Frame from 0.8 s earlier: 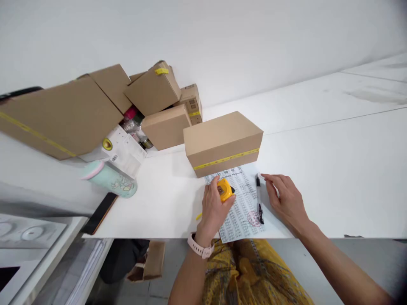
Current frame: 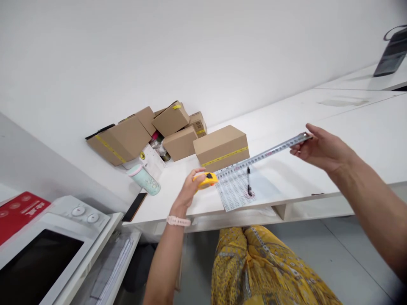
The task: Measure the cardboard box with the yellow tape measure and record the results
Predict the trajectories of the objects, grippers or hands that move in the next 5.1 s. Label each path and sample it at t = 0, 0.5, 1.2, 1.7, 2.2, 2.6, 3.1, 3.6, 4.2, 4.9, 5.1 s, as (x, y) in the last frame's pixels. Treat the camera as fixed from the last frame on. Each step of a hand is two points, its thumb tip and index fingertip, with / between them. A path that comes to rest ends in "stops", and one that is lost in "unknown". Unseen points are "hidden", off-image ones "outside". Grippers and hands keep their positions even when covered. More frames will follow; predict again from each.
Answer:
yellow tape measure: (207, 180) (185, 150) (187, 148) (188, 150) (221, 177) (228, 156) (231, 154) (227, 160) (196, 151) (227, 164) (230, 168)
cardboard box with yellow tape stripe: (221, 148) (221, 148) (221, 148) (221, 148) (221, 148) (221, 148) (221, 148) (221, 148) (221, 143) (222, 137) (222, 138)
left hand: (207, 174)/(206, 170) (182, 142)/(182, 142) (186, 142)/(187, 144) (187, 143)/(187, 144) (216, 163)/(221, 164) (221, 145)/(229, 152) (222, 143)/(230, 150) (223, 152)/(225, 155) (194, 145)/(194, 147) (227, 158)/(227, 160) (229, 162)/(229, 163)
right hand: (300, 126)/(301, 137) (243, 121)/(243, 126) (232, 124)/(233, 133) (231, 128)/(235, 133) (220, 120)/(229, 124) (217, 120)/(217, 127) (213, 128)/(213, 134) (223, 116)/(219, 118) (232, 118)/(232, 122) (229, 118)/(219, 115) (227, 118)/(216, 119)

